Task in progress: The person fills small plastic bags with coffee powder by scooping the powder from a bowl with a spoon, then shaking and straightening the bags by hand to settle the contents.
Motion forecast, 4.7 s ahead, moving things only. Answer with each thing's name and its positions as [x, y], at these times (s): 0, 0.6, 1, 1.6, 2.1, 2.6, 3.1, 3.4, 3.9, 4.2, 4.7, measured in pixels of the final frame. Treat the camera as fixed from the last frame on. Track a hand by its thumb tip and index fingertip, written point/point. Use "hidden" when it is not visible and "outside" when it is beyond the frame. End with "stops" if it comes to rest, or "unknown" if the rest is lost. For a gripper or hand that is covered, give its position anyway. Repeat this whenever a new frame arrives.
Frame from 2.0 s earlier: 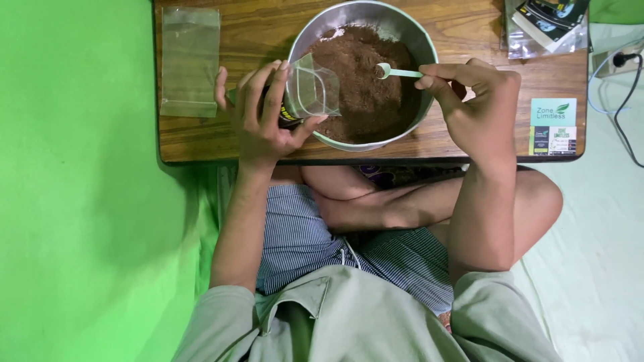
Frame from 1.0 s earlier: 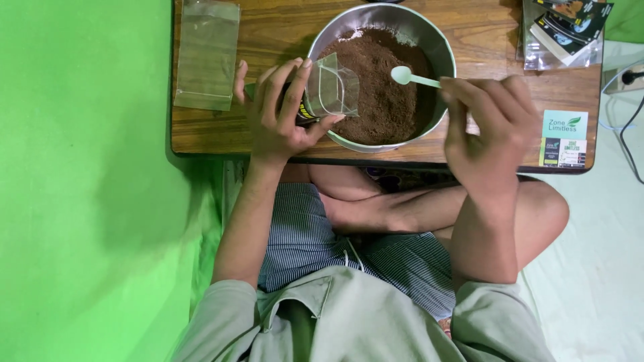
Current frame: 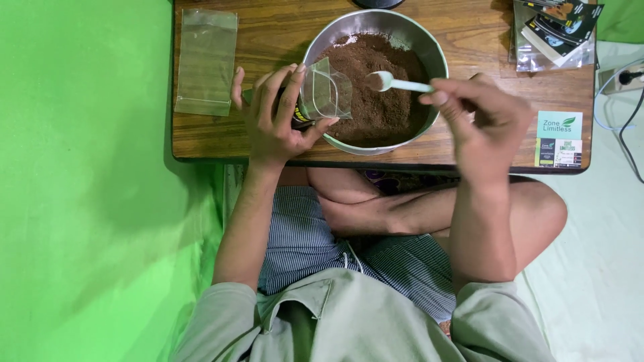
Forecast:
small white plastic spoon: [402, 84] [435, 83] [405, 91] [418, 84] [422, 85] [404, 86] [428, 76] [371, 93] [402, 84] [388, 90] [418, 76]
right hand: [429, 94]/[435, 87] [465, 97]/[451, 82] [429, 95]/[421, 81] [444, 87]/[449, 77] [451, 96]/[456, 98] [426, 92]/[424, 84] [458, 80]/[470, 74] [403, 103]/[407, 105] [427, 94]/[420, 87] [411, 98]/[404, 89] [449, 85]/[460, 80]

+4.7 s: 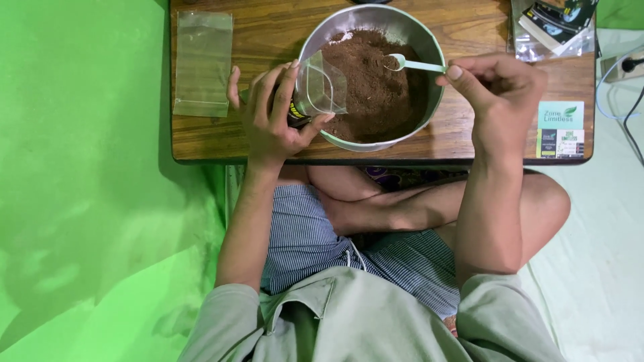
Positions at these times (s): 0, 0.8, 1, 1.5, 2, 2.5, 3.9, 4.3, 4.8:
small white plastic spoon: [416, 65] [417, 60] [379, 62] [388, 105] [364, 81] [396, 95] [408, 74] [372, 86] [410, 67]
clear plastic bag with black and yellow label: [309, 94] [295, 90] [295, 90] [295, 88] [298, 89] [299, 90] [314, 94] stops
left hand: [336, 112]/[297, 63] [326, 105]/[276, 61] [327, 106]/[279, 62] [326, 106]/[277, 62] [328, 106]/[281, 64] [329, 109]/[282, 64] [338, 109]/[298, 69] stops
right hand: [448, 73]/[458, 67] [431, 62]/[427, 54] [390, 78]/[381, 74] [420, 105]/[407, 101] [395, 101]/[372, 90] [430, 103]/[416, 98] [434, 88]/[432, 82] [399, 97]/[390, 89] [439, 73]/[445, 65]

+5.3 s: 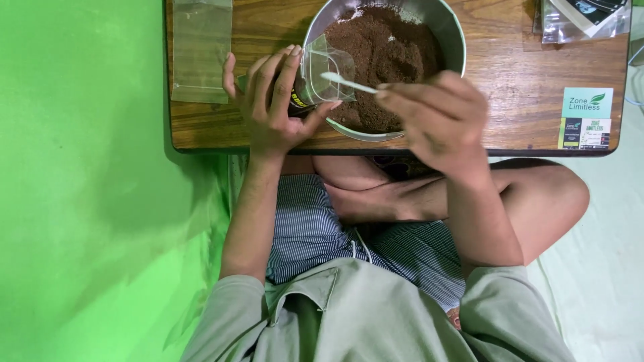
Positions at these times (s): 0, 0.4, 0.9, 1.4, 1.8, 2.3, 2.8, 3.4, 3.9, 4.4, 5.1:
small white plastic spoon: [353, 84] [382, 79] [409, 65] [369, 70] [425, 47] [409, 60] [430, 43] [416, 54] [395, 69] [417, 53] [407, 63]
right hand: [403, 98]/[385, 99] [413, 82]/[401, 76] [439, 68]/[441, 59] [408, 91]/[406, 84] [451, 67]/[452, 64] [438, 68]/[439, 59] [460, 57]/[470, 46] [445, 76]/[442, 69] [423, 79]/[416, 68] [448, 70]/[459, 58] [433, 78]/[429, 72]

